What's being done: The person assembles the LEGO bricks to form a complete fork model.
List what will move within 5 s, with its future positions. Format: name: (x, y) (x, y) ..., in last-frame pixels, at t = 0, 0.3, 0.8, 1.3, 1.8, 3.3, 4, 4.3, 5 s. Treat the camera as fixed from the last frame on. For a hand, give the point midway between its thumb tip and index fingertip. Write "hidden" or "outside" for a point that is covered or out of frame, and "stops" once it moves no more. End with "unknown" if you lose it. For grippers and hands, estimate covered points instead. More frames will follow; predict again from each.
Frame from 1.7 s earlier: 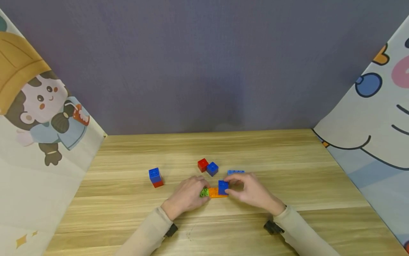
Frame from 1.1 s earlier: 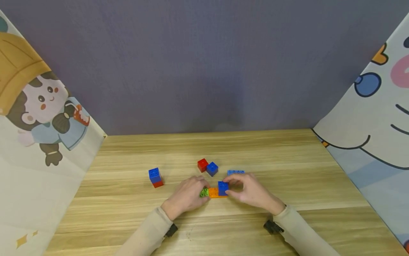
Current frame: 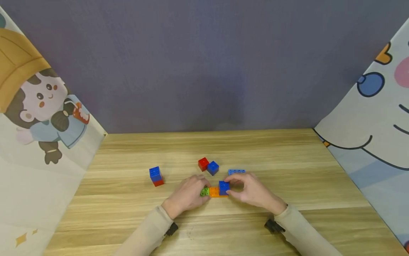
right hand: (227, 190) (227, 191) (228, 191) (227, 191) (228, 191) (217, 164) (213, 167) stops

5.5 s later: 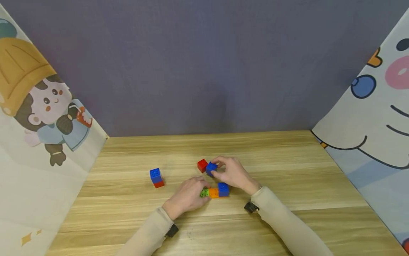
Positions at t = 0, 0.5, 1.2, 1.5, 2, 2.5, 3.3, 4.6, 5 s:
dark blue square brick: (212, 169) (213, 172) (212, 181) (211, 185) (210, 189) stops
left hand: (212, 196) (210, 195) (204, 196) (204, 196) (204, 196) (204, 196) (205, 196) (202, 190) (202, 184)
right hand: (212, 169) (214, 173) (213, 182) (212, 186) (211, 190) stops

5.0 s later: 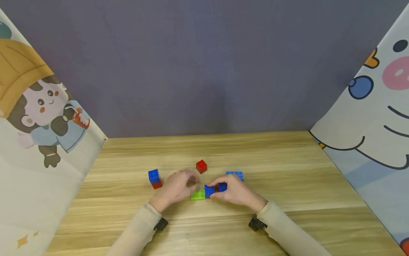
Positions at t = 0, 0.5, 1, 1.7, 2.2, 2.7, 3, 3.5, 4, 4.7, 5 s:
red square brick: (201, 166) (201, 166) (201, 166) (201, 167) (202, 168) (201, 169) (199, 173) (196, 178) (196, 184) (196, 189) (197, 190)
left hand: (200, 185) (200, 173) (202, 166) (203, 166) (203, 167) (202, 170) (200, 175) (197, 180) (197, 189) (199, 190) (199, 191)

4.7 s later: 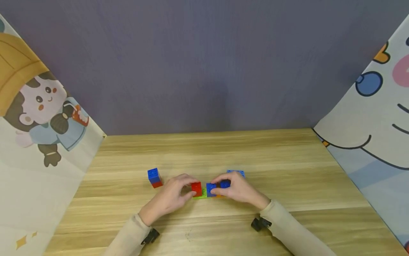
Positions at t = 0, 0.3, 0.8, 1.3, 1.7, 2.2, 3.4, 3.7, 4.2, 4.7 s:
light blue flat plate: (236, 173) (236, 173) (236, 173) (236, 173) (236, 173) (236, 173) (235, 174) (235, 174) (231, 174) (226, 172)
left hand: (199, 189) (199, 190) (199, 192) (200, 192) (214, 190) (212, 191) (214, 191) (213, 191) (212, 189) (211, 189)
right hand: (212, 190) (212, 190) (212, 190) (212, 190) (212, 190) (214, 186) (240, 173) (240, 175) (236, 176) (231, 174)

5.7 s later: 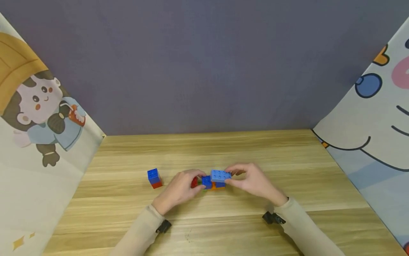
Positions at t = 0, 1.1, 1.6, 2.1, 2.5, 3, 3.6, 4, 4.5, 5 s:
dark blue square brick: (220, 183) (218, 175) (219, 175) (219, 176) (220, 175) (223, 182) (224, 185) stops
dark blue square brick: (206, 182) (205, 177) (205, 178) (206, 178) (206, 177) (208, 184) (209, 187) stops
red square brick: (194, 183) (193, 177) (192, 177) (193, 178) (193, 179) (195, 185) (196, 190) stops
lime green flat plate: (199, 183) (198, 177) (198, 178) (198, 178) (199, 178) (201, 184) (201, 190) stops
light blue flat plate: (221, 176) (208, 194) (211, 198) stops
left hand: (207, 184) (206, 178) (204, 178) (206, 178) (206, 178) (208, 185) (209, 189) stops
right hand: (226, 179) (213, 196) (223, 177) (221, 177) (223, 176) (226, 182) (226, 186) (227, 188) stops

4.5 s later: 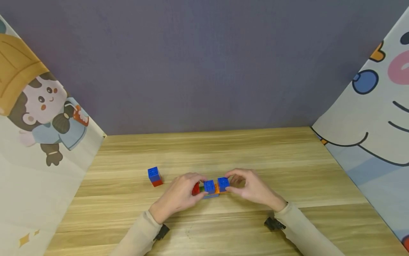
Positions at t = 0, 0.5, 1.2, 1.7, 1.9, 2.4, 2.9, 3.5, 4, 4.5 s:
dark blue square brick: (224, 184) (223, 184) (223, 183) (222, 182) (222, 182) (222, 183) (223, 183) (225, 181) (231, 178) (240, 172)
dark blue square brick: (210, 187) (209, 186) (209, 186) (208, 186) (208, 185) (209, 186) (208, 186) (210, 184) (216, 180) (226, 173)
red square brick: (196, 189) (196, 188) (196, 187) (196, 188) (195, 187) (195, 187) (195, 188) (196, 184) (202, 180) (211, 172)
lime green flat plate: (202, 188) (201, 188) (201, 188) (201, 188) (201, 187) (201, 188) (201, 188) (203, 189) (209, 184) (217, 177)
orange flat plate: (217, 189) (216, 189) (216, 189) (216, 191) (216, 191) (216, 184) (216, 185) (218, 184) (224, 180) (233, 173)
light blue flat plate: (211, 196) (211, 196) (211, 196) (209, 193) (209, 193) (209, 194) (209, 194) (210, 192) (215, 189) (223, 182)
left hand: (209, 189) (209, 188) (208, 188) (208, 188) (208, 188) (209, 187) (209, 187) (204, 185) (197, 183) (186, 179)
right hand: (227, 186) (226, 186) (219, 183) (211, 188) (211, 189) (211, 187) (211, 188) (212, 186) (219, 182) (228, 174)

